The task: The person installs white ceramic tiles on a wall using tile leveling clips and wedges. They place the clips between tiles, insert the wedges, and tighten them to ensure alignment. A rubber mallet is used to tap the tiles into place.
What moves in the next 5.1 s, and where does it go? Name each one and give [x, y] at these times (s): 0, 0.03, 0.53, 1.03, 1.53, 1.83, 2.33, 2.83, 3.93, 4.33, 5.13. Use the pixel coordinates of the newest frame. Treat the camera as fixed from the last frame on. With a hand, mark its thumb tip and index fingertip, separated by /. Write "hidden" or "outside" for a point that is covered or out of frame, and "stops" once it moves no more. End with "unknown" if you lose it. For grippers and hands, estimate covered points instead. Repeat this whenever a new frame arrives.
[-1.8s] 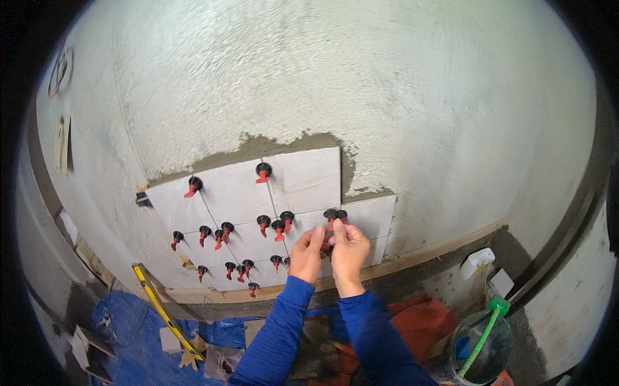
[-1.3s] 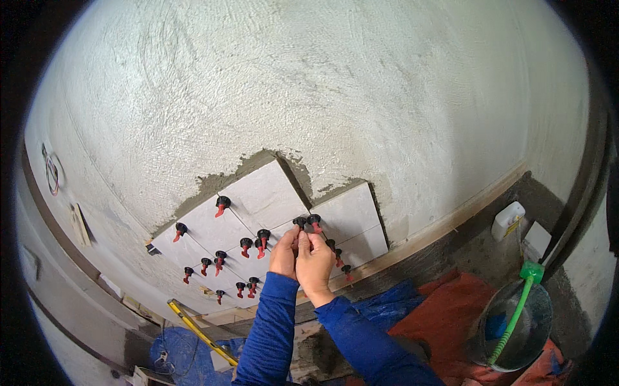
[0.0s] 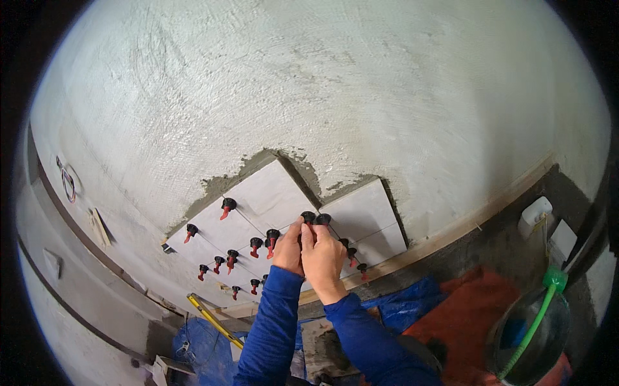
left hand: [296, 219]/[309, 221] [295, 218]/[309, 220] [305, 217]/[315, 218] [308, 217]/[320, 215] [304, 210]/[308, 215] [300, 215]/[313, 218] [295, 217]/[304, 216] [296, 219]/[311, 221] [309, 209]/[319, 215] [310, 208]/[316, 213] [313, 256]/[321, 260]
right hand: [306, 225]/[311, 232] [306, 224]/[311, 232] [309, 223]/[316, 226] [310, 227]/[316, 230] [309, 231]/[314, 234] [312, 231]/[313, 232] [307, 231]/[311, 232] [307, 230]/[312, 231] [310, 229]/[316, 229] [310, 231]/[313, 231] [334, 205]/[330, 189]

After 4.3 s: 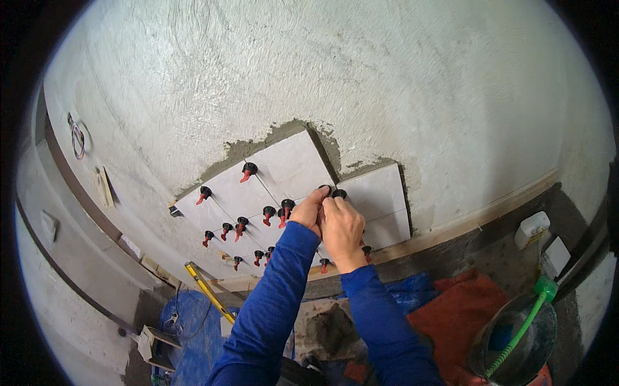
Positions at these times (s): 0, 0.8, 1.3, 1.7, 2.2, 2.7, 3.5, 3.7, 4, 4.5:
left hand: [324, 188]/[330, 193] [324, 232]/[330, 239] [303, 289]/[307, 291] [287, 302]/[290, 300] [263, 238]/[259, 234] [262, 184]/[248, 172] [284, 210]/[284, 206] [285, 213]/[284, 207] [284, 215]/[284, 208] [260, 179]/[245, 174]
right hand: [324, 209]/[327, 208] [351, 185]/[348, 170] [349, 178]/[344, 160] [352, 180]/[343, 162] [302, 203]/[300, 187] [288, 200]/[296, 190] [289, 214]/[298, 219] stops

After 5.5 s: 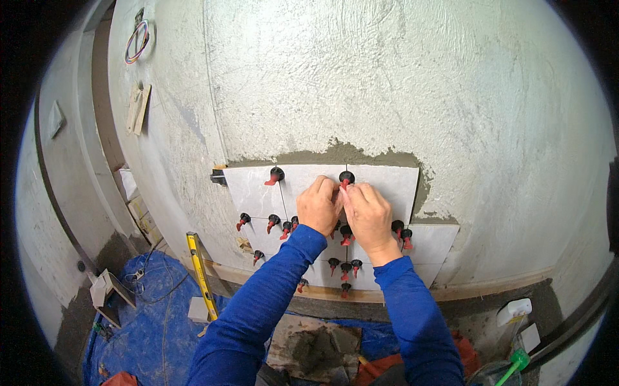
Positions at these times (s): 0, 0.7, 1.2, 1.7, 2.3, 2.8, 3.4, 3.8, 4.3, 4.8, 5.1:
left hand: [343, 192]/[336, 186] [353, 249]/[346, 248] [354, 303]/[351, 296] [338, 274]/[334, 269] [380, 233]/[386, 243] [380, 227]/[387, 234] [380, 225]/[393, 237] [383, 225]/[394, 232] [384, 226]/[399, 231] stops
right hand: [344, 193]/[349, 191] [427, 233]/[432, 230] [411, 227]/[410, 210] [412, 227]/[410, 212] [414, 231]/[409, 209] [413, 231]/[408, 208] [402, 243]/[412, 219] [395, 241]/[402, 235] stops

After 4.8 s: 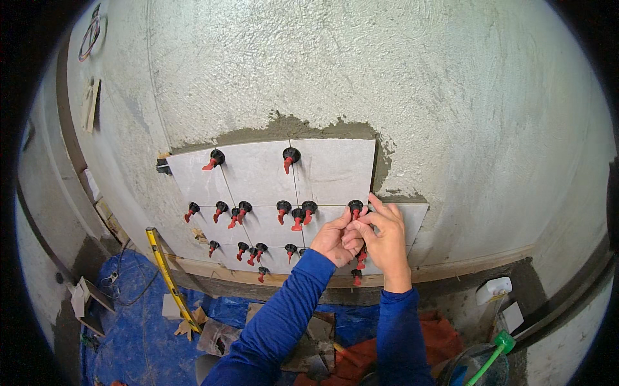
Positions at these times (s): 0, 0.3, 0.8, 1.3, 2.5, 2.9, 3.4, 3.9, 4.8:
left hand: [345, 206]/[364, 209] [346, 206]/[364, 210] [345, 207]/[358, 216] [345, 207]/[357, 217] [345, 205]/[356, 215] [346, 205]/[362, 211] [340, 202]/[354, 214] [338, 199]/[353, 212] [352, 213]/[337, 225]
right hand: [358, 224]/[358, 221] [359, 224]/[363, 222] [354, 222]/[362, 222] [353, 222]/[361, 223] [352, 223]/[358, 223] [355, 223]/[358, 223] [350, 225]/[360, 217] [352, 226]/[364, 203] [354, 227]/[366, 199]

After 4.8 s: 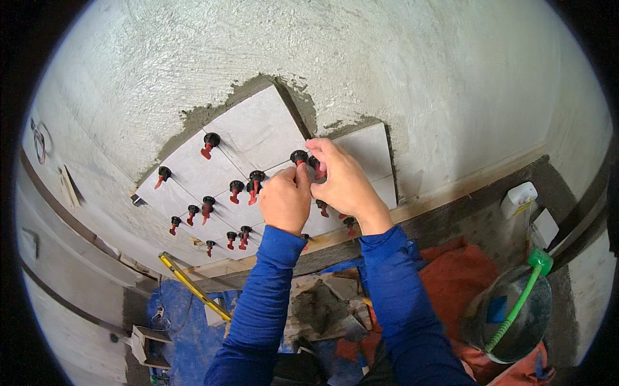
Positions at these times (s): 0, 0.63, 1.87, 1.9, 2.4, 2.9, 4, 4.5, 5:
left hand: [303, 165]/[297, 182] [295, 160]/[308, 176] [293, 159]/[304, 165] [293, 159]/[305, 165] [294, 160]/[308, 162] [297, 158]/[312, 161] [294, 161]/[311, 163] [295, 158]/[315, 159] [295, 158]/[310, 161]
right hand: [310, 179]/[311, 145] [310, 177]/[309, 146] [299, 172]/[309, 175] [299, 172]/[309, 175] [302, 171]/[311, 178] [302, 172]/[309, 174] [300, 170]/[313, 173] [305, 174]/[311, 175] [305, 175]/[309, 176]

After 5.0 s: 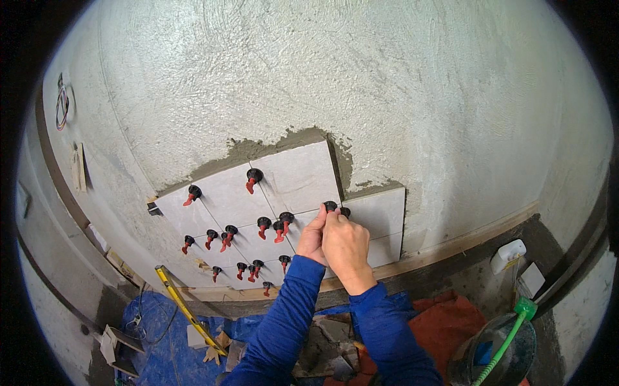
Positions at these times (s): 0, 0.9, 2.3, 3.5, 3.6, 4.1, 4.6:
left hand: [319, 205]/[332, 210] [318, 202]/[331, 215] [300, 237]/[316, 232] [309, 220]/[314, 227] [310, 220]/[314, 225] [310, 223]/[314, 226] [302, 223]/[306, 228]
right hand: [329, 223]/[332, 224] [337, 213]/[344, 206] [292, 222]/[308, 215] [303, 207]/[319, 219] [304, 206]/[317, 220] [302, 208]/[315, 222] [300, 210]/[313, 223]

